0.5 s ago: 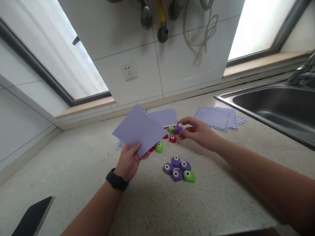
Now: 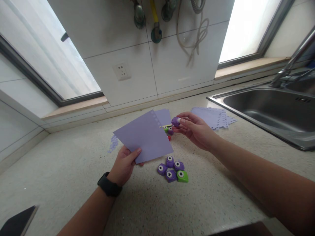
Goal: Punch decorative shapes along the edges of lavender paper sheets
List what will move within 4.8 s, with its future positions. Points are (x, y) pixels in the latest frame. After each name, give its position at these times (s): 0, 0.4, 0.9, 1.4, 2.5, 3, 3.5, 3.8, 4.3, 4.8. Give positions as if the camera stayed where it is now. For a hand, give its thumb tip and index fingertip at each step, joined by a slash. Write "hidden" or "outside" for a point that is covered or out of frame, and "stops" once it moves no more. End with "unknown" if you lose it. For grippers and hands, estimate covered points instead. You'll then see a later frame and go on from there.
lavender paper sheet: (145, 136) (147, 141) (149, 145) (147, 151) (149, 147) (148, 143) stops
purple craft punch: (176, 122) (176, 124) (180, 126) (183, 137) (174, 136) stops
left hand: (143, 148)/(141, 142) (144, 150)/(142, 144) (146, 151)/(144, 151) (141, 150)/(140, 149) (144, 150)/(142, 151) (145, 150)/(140, 149) (146, 151)/(141, 149) (146, 150)/(142, 148) (145, 151)/(142, 145) (144, 151)/(142, 144)
right hand: (179, 120)/(178, 118) (177, 131)/(179, 122) (179, 137)/(184, 123) (183, 150)/(184, 133) (176, 146)/(173, 130) (172, 144)/(169, 133) (171, 144)/(169, 134) (171, 143)/(169, 134) (171, 141)/(169, 134) (173, 138)/(169, 133)

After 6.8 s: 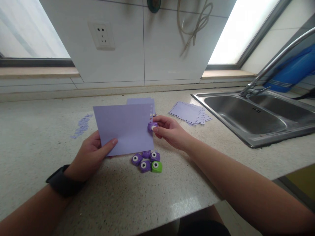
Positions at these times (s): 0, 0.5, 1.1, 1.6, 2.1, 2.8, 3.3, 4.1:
right hand: (151, 129)/(151, 123) (150, 131)/(150, 124) (149, 131)/(149, 127) (150, 132)/(150, 127) (149, 131)/(150, 128) (154, 128)/(152, 125) (152, 130)/(152, 127) (151, 135)/(153, 130)

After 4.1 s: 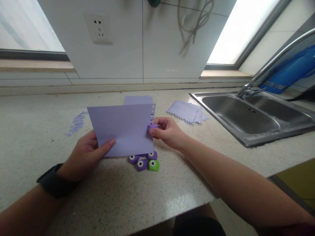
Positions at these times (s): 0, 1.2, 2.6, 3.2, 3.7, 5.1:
lavender paper sheet: (123, 130) (122, 131) (117, 120) (115, 118) (99, 110) (82, 104)
purple craft punch: (153, 128) (153, 130) (156, 132) (153, 142) stops
red craft punch: hidden hidden (146, 126) (146, 126) (146, 126) (153, 129)
left hand: (117, 142)/(115, 130) (118, 141)/(114, 134) (112, 132)/(111, 126) (111, 130)/(109, 128) (101, 125)/(96, 122) (95, 123)/(86, 114)
right hand: (148, 133)/(151, 129) (147, 137)/(155, 129) (153, 132)/(154, 133) (150, 142)/(150, 143) (157, 118)/(155, 121) (154, 133)/(151, 130)

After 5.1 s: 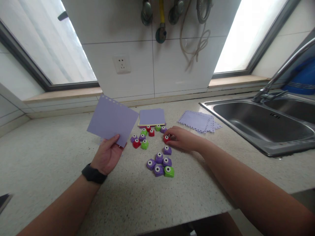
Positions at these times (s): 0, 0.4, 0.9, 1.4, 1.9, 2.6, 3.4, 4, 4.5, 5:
lavender paper sheet: (113, 121) (110, 122) (116, 123) (120, 124) (134, 133) (138, 140) (144, 145) (139, 149) stops
red craft punch: (166, 138) (167, 136) (168, 132) (169, 128) (173, 123) (179, 124) (183, 130) (183, 133) stops
left hand: (121, 135)/(115, 128) (124, 136)/(119, 131) (127, 137)/(124, 131) (130, 140)/(126, 130) (136, 145)/(132, 153) (134, 144)/(128, 160) (134, 146)/(138, 146) stops
right hand: (167, 143)/(164, 140) (167, 140)/(164, 136) (166, 136)/(167, 131) (168, 132)/(170, 126) (169, 130)/(172, 120) (171, 137)/(176, 121) (171, 146)/(178, 124) (171, 152)/(178, 126) (170, 150)/(177, 125) (170, 151)/(174, 126)

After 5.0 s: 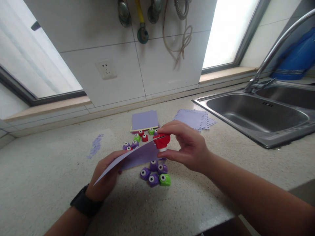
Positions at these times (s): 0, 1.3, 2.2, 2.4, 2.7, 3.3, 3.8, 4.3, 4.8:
lavender paper sheet: (130, 157) (130, 147) stops
red craft punch: (162, 142) (155, 141) stops
left hand: (123, 157)/(129, 156) (124, 155)/(123, 168) (124, 155)/(124, 164) unknown
right hand: (157, 160)/(157, 133) (152, 152)/(152, 141) (152, 151)/(153, 142) (152, 150)/(153, 142) (153, 145)/(153, 141) (153, 144)/(152, 141) (152, 145)/(152, 141) stops

